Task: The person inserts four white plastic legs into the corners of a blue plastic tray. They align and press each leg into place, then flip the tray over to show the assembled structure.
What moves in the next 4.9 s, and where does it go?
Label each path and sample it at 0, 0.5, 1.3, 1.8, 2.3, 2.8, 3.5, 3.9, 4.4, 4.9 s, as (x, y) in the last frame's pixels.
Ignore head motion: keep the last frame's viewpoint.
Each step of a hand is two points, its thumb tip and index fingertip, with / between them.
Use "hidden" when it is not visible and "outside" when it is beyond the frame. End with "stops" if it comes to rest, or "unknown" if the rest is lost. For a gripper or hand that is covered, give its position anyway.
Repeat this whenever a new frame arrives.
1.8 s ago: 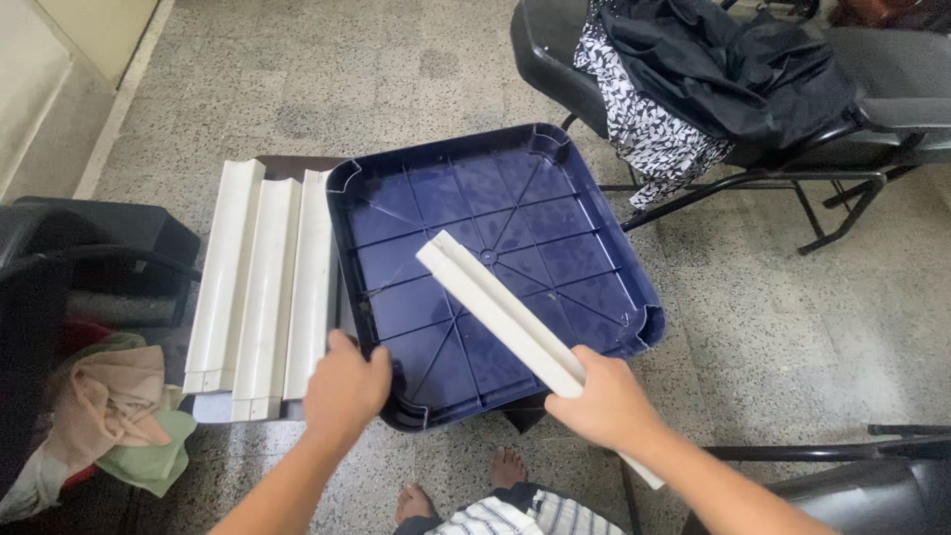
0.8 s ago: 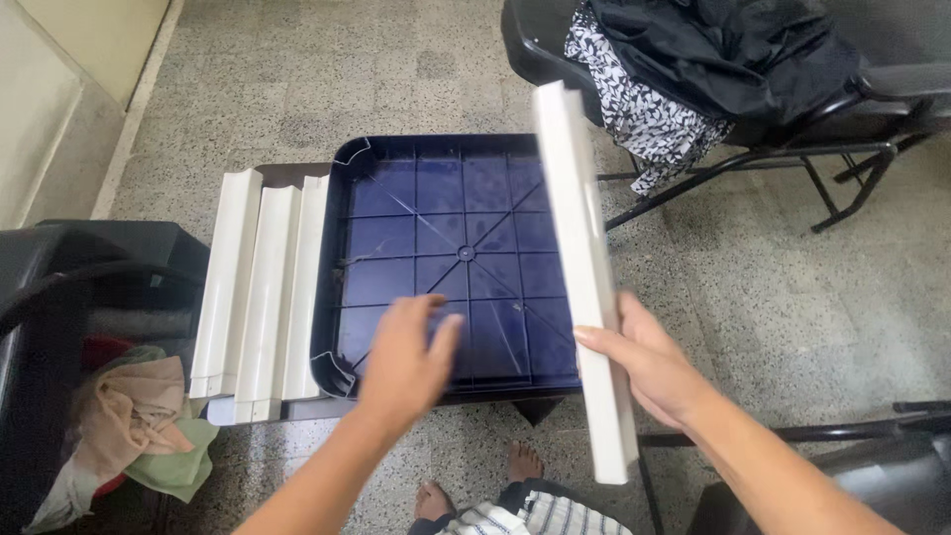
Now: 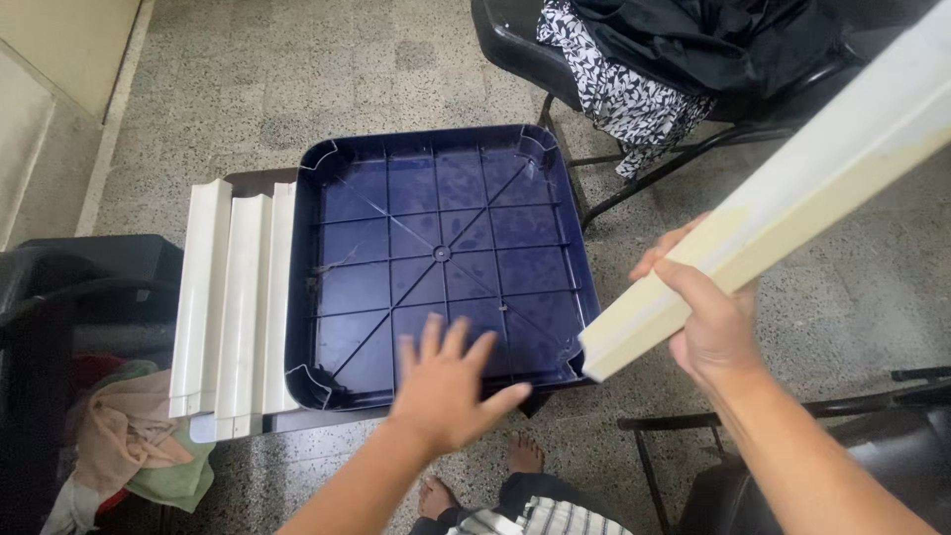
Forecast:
white plastic leg with yellowed side: (758, 226) (723, 283) (684, 277) (729, 295) (711, 277) (684, 257) (715, 335) (709, 276) (640, 261) (649, 249)
left hand: (530, 398)/(491, 334) (465, 405)/(451, 335) stops
right hand: (659, 268)/(683, 236) (611, 317)/(642, 276) (586, 328)/(610, 306) (608, 331)/(635, 303) (596, 328)/(622, 302) (590, 314)/(615, 295) (605, 357)/(634, 305) (615, 339)/(636, 294) (585, 333)/(600, 303) (590, 327)/(609, 288)

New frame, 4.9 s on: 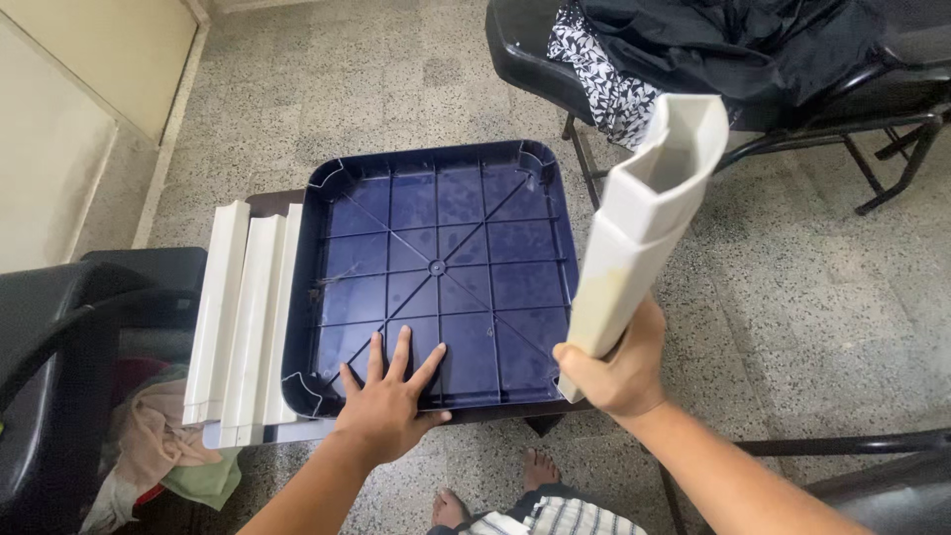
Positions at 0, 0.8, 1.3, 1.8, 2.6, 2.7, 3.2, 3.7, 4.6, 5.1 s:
white plastic leg with yellowed side: (621, 267) (553, 246) (539, 265) (477, 297) (673, 224) (709, 218) (731, 230) (705, 240) (690, 285) (653, 265)
left hand: (450, 417)/(441, 346) (463, 424)/(440, 347) (464, 355)/(458, 326) (469, 358)/(475, 359) (447, 424)/(439, 358) (443, 419)/(440, 355) (447, 407)/(441, 347) (449, 405)/(442, 345) (459, 405)/(441, 343) (667, 327)/(659, 250)
right hand: (561, 347)/(580, 307) (533, 316)/(553, 265) (502, 269)/(513, 255) (516, 325)/(514, 227) (625, 266)/(651, 213) (651, 253)/(666, 219) (664, 266)/(668, 244) (629, 276)/(637, 258) (604, 312)/(636, 266) (593, 306)/(628, 255)

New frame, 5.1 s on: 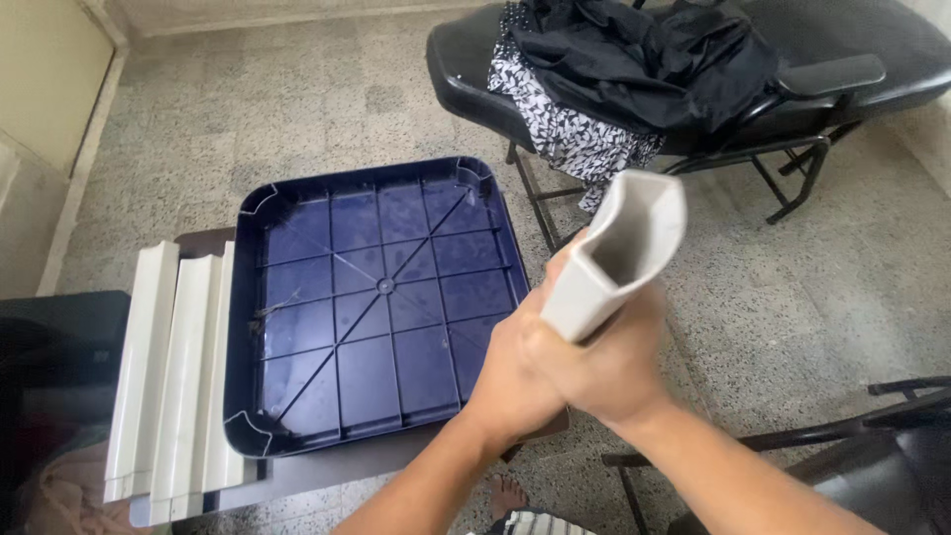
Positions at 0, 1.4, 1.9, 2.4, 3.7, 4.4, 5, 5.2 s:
white plastic leg with yellowed side: (594, 282) (627, 276) (609, 272) (619, 290) (615, 294) (615, 269) (576, 323) (579, 321)
left hand: (612, 341)/(601, 268) (635, 343)/(630, 272) (631, 340)/(634, 285) (514, 429)/(486, 346) (574, 412)/(544, 305) (649, 328)/(644, 263) (632, 317)/(650, 260) (617, 331)/(639, 274)
right hand: (541, 325)/(570, 274) (576, 268)/(619, 209) (559, 277)/(606, 213) (575, 261)/(622, 198) (575, 274)/(622, 220) (566, 260)/(595, 172) (460, 262)/(462, 141) (409, 279)/(423, 128)

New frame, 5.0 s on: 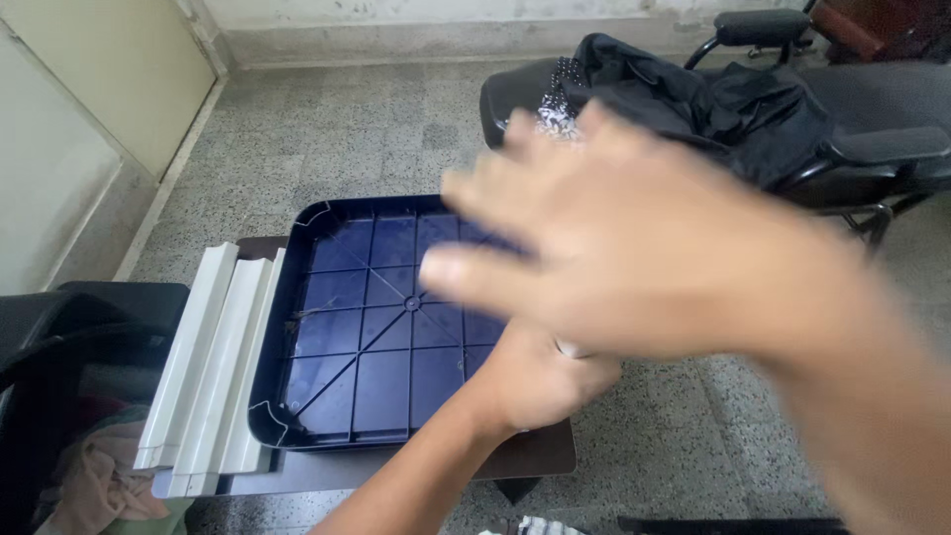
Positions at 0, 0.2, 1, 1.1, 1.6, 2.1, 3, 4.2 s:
white plastic leg with yellowed side: (569, 349) (574, 348) (590, 323) (598, 323) (585, 322) (577, 329) (568, 330) (504, 356)
white plastic leg: (223, 373) (223, 373) (223, 373) (223, 373) (223, 373) (223, 373) (236, 364) (192, 318)
left hand: (622, 348)/(644, 296) (609, 362)/(634, 308) (427, 469)/(415, 378) (418, 459)/(409, 376) (418, 454)/(408, 375) (415, 453)/(406, 376) (219, 478)/(173, 494) (155, 430)/(147, 411)
right hand: (449, 272)/(471, 172) (400, 279)/(435, 159) (548, 335)/(590, 253) (558, 327)/(593, 270) (589, 312)/(624, 269) (594, 314)/(623, 275) (593, 309)/(622, 267) (529, 409)/(538, 387)

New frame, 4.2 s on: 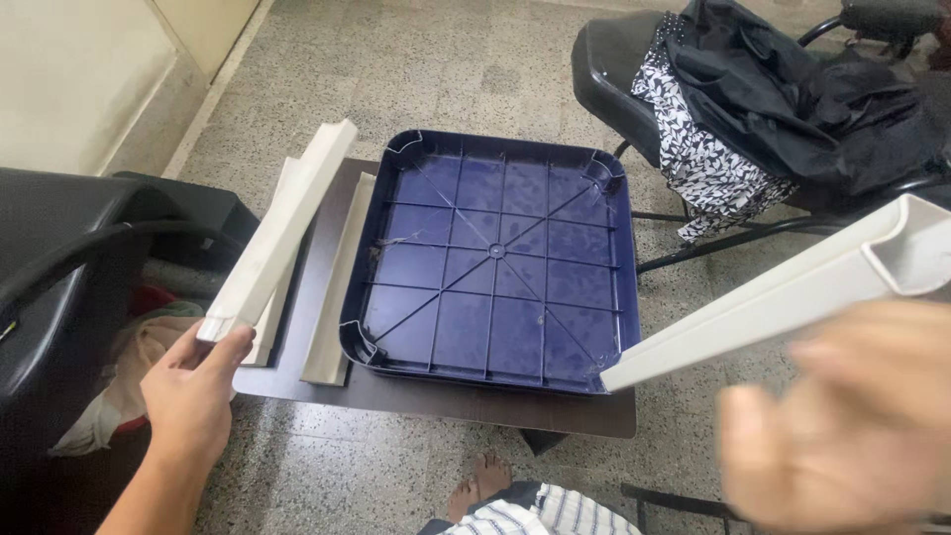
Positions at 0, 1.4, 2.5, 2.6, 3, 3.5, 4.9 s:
blue plastic tray: (495, 254) (495, 254) (488, 263) (488, 264) (481, 261) (494, 256) (529, 262)
white plastic leg: (282, 230) (511, 274) (629, 87) (643, 97) (635, 180) (635, 292) (615, 350)
left hand: (243, 334)/(230, 315) (333, 352)/(371, 351) (446, 374)/(452, 398) (445, 373)/(449, 395) (424, 364)/(429, 385) (452, 363)/(447, 391) (442, 329)/(404, 314)
right hand: (702, 379)/(739, 359) (497, 303)/(470, 236) (618, 161)/(594, 79) (626, 152)/(598, 94) (634, 226)/(615, 188) (621, 314)/(620, 282) (595, 363)/(605, 347)

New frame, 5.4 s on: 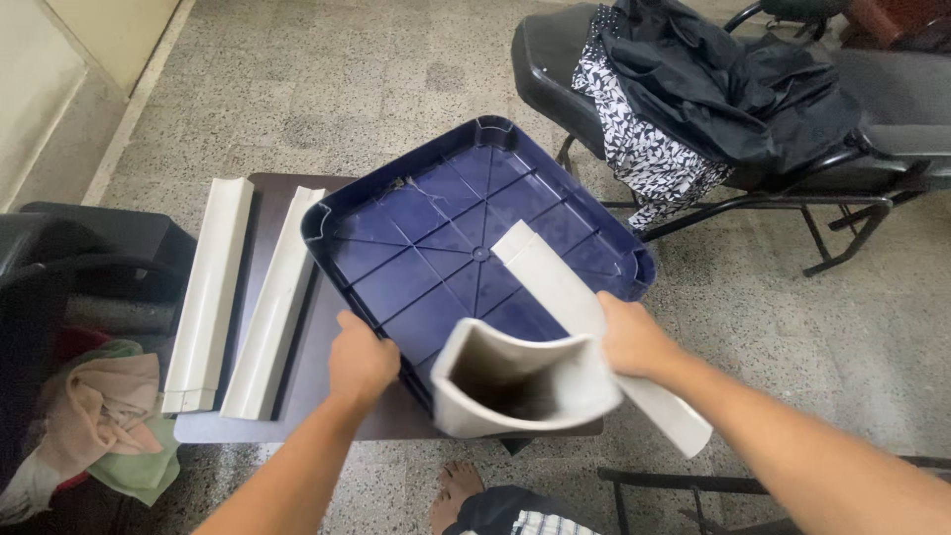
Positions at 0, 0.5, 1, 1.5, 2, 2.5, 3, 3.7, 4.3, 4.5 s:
blue plastic tray: (480, 259) (477, 261) (476, 261) (465, 267) (454, 264) (447, 260) stops
white plastic leg with yellowed side: (505, 386) (505, 386) (373, 337) (277, 307) (192, 265) (170, 266) (187, 285) stops
white plastic leg: (599, 330) (593, 356) (609, 333) (579, 368) (553, 381) (554, 362) (545, 342) (539, 341) (541, 329) (542, 330)
white plastic leg: (208, 293) (208, 293) (208, 293) (208, 293) (208, 293) (208, 293) (208, 293) (214, 309) (226, 313) (226, 313)
white plastic leg: (275, 302) (275, 302) (275, 302) (275, 302) (275, 302) (275, 302) (275, 302) (245, 340) (269, 321) (269, 321)
left hand: (381, 345)/(356, 331) (359, 342)/(361, 321) (441, 400)/(380, 368) (377, 382)/(324, 350) (323, 345)/(287, 330) (316, 344)/(278, 323) (219, 335)/(205, 296) (283, 384)/(242, 318) (294, 388)/(274, 373) (358, 419)/(350, 411)
right hand: (574, 341)/(594, 315) (562, 357)/(579, 326) (584, 345)/(606, 311) (555, 378)/(572, 340) (533, 395)/(547, 360) (539, 382)/(551, 341) (512, 346)/(539, 316) (502, 344)/(529, 316) (514, 336)/(539, 309) (516, 337)/(540, 309)

